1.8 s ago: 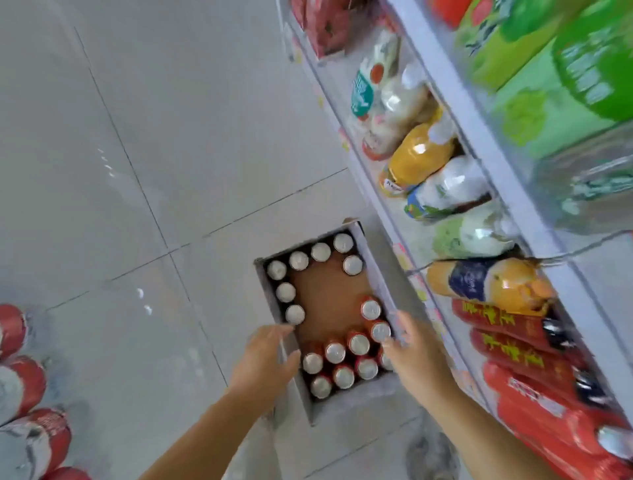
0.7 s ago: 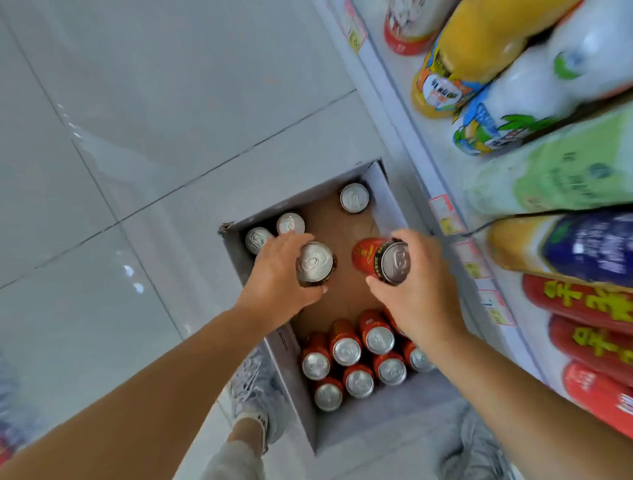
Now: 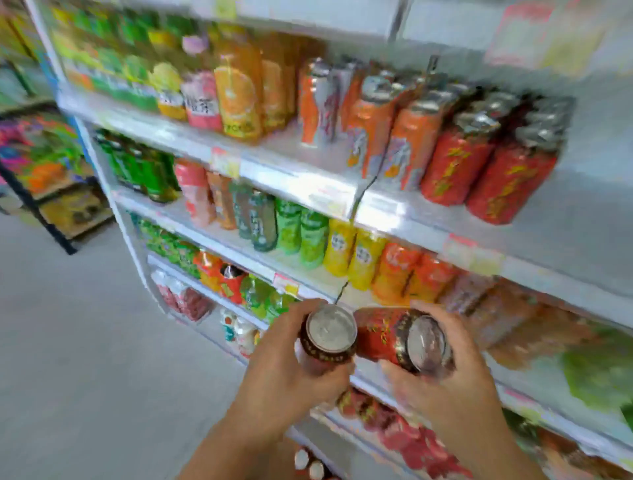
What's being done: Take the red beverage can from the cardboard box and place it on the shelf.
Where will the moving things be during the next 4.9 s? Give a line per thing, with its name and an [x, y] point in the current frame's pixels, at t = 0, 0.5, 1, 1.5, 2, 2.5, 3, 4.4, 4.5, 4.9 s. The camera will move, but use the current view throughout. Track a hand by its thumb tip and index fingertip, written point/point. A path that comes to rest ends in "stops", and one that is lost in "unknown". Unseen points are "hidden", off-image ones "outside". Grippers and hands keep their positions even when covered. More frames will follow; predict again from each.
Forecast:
red can with black rim: [327, 339] [538, 229] [561, 210] [570, 203] [563, 197] [566, 199] [579, 203] [571, 159] [569, 158] [588, 151]
red can with black rim: [401, 338] outside outside outside [589, 150] [579, 145] outside hidden hidden hidden
left hand: [352, 370]/[333, 314] [632, 255]/[599, 194] outside/[614, 159] outside/[589, 146] [606, 227]/[567, 160] [606, 228]/[566, 160] [602, 255]/[553, 179] [541, 279]/[512, 238] [540, 279]/[510, 238] [476, 276]/[464, 244]
right hand: [385, 373]/[406, 307] outside [626, 203]/outside [619, 205]/outside [580, 165]/[596, 145] [572, 158]/[576, 148] [594, 252]/[612, 175] [560, 174]/[587, 159] [554, 174]/[584, 159] [605, 196]/[630, 169]

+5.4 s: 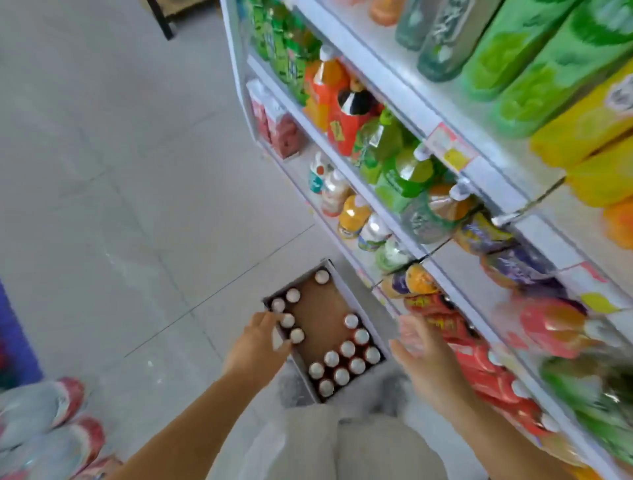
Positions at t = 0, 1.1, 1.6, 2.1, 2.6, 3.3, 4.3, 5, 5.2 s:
red can with black rim: [287, 321] [290, 320] [296, 318] [322, 297] hidden hidden hidden hidden hidden
red can with black rim: [297, 336] [306, 330] [322, 323] [364, 294] hidden hidden hidden hidden hidden
left hand: [290, 339]/[284, 314] [289, 328]/[290, 307] [296, 330]/[294, 309] [340, 310]/[321, 283] unknown
right hand: [389, 344]/[391, 320] [298, 338]/[308, 324] [315, 334]/[323, 316] [355, 310]/[379, 285] unknown

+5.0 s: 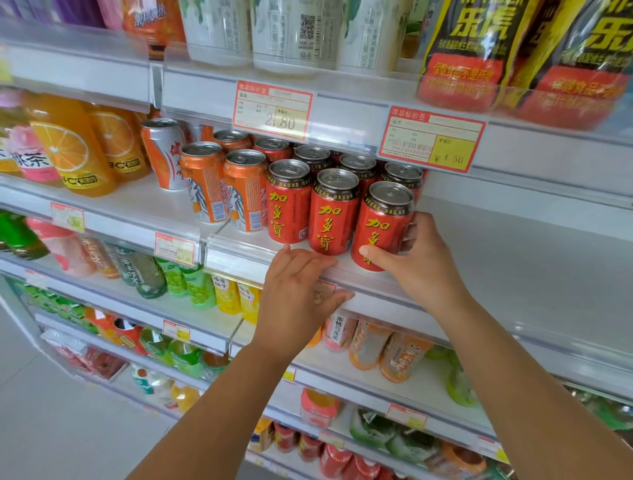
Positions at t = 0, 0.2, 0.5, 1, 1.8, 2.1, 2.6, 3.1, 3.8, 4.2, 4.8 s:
red can with black rim: outside outside outside outside outside outside outside outside [370, 351] [375, 345] [395, 333]
red can with black rim: outside outside outside outside outside outside outside [147, 453] [530, 265] [481, 229] [456, 188]
left hand: [351, 289]/[332, 262] [350, 290]/[335, 263] [249, 323]/[249, 298] outside outside outside outside outside [406, 370]/[367, 307] [406, 356]/[379, 313] [422, 351]/[390, 288]
right hand: [361, 249]/[395, 218] [361, 246]/[393, 217] [370, 286]/[389, 268] outside outside outside outside outside/[169, 413] [504, 269]/[554, 230] [470, 214]/[487, 196] [444, 204]/[463, 182]

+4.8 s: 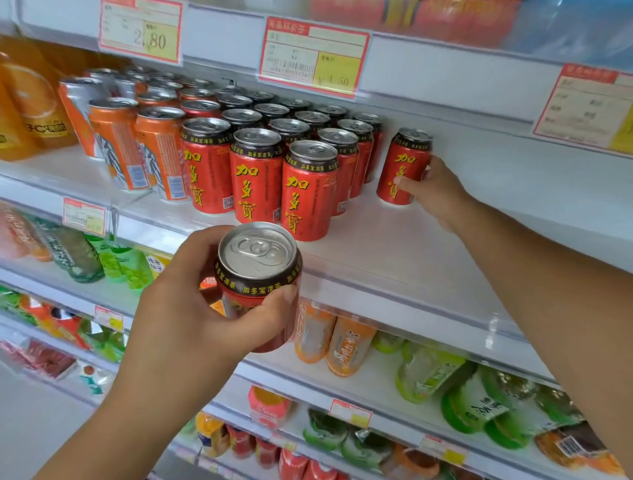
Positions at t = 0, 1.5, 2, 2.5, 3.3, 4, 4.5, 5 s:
red can with black rim: [258, 284] [393, 181] [389, 168] hidden hidden hidden hidden hidden
red can with black rim: [405, 166] [410, 133] [410, 133] hidden hidden hidden hidden hidden
red can with yellow lettering: outside outside outside outside outside outside outside [68, 455]
left hand: [289, 307]/[268, 237] [354, 292]/[341, 261] [355, 297]/[342, 264] [83, 448]/[93, 423] outside outside outside outside
right hand: [390, 181]/[414, 162] [373, 191]/[408, 165] [369, 182]/[405, 169] [271, 346]/[290, 328] outside outside outside outside/[67, 419]

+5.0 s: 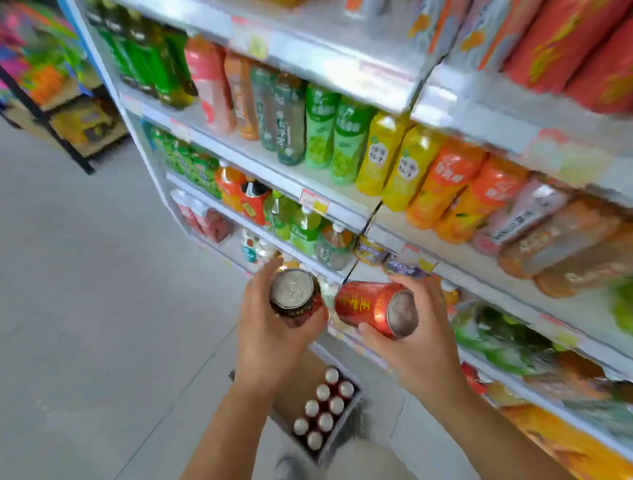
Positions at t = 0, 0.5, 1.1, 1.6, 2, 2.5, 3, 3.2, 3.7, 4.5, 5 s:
red can with black rim: [296, 296] outside outside outside outside outside outside outside stops
red can with yellow lettering: [376, 308] outside outside outside outside outside outside outside outside outside outside
left hand: [327, 316]/[292, 263] outside outside outside outside outside outside outside outside outside/[614, 150] [454, 284]/[447, 258]
right hand: [360, 329]/[384, 281] outside outside outside outside outside outside outside outside outside [599, 303]/[619, 285]

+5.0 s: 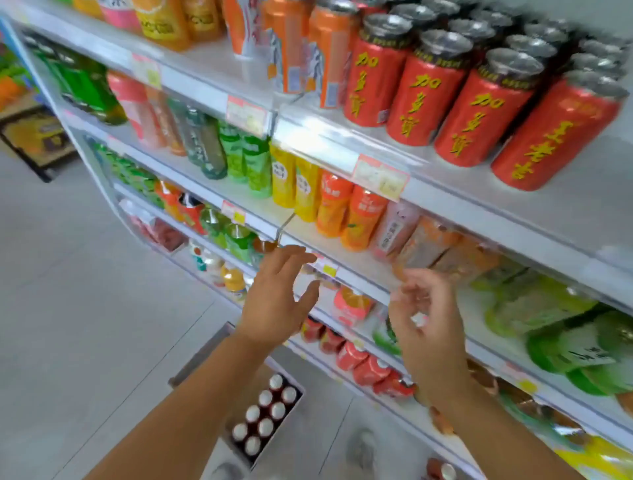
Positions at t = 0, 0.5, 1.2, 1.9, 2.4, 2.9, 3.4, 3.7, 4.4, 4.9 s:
red can with yellow lettering: [252, 414] [252, 414] [254, 415] [240, 408] [242, 407] [227, 393] [168, 344] [234, 348] [576, 215] [547, 200]
red can with yellow lettering: [265, 398] [265, 398] [262, 400] [255, 394] [254, 392] [244, 374] [219, 327] [325, 347] outside outside
left hand: [314, 282]/[312, 259] [209, 426]/[213, 419] [261, 421]/[248, 404] [247, 411]/[233, 399] [249, 416]/[240, 397] [237, 400]/[225, 382] [187, 365]/[172, 331] [257, 375]/[256, 298] outside/[619, 147] [596, 194]/[573, 142]
right hand: [393, 294]/[400, 278] [260, 410]/[264, 407] [266, 416]/[260, 390] [258, 406]/[255, 384] [255, 405]/[251, 379] [241, 388]/[247, 366] [215, 344]/[235, 307] [294, 342]/[346, 295] outside [631, 187]/outside

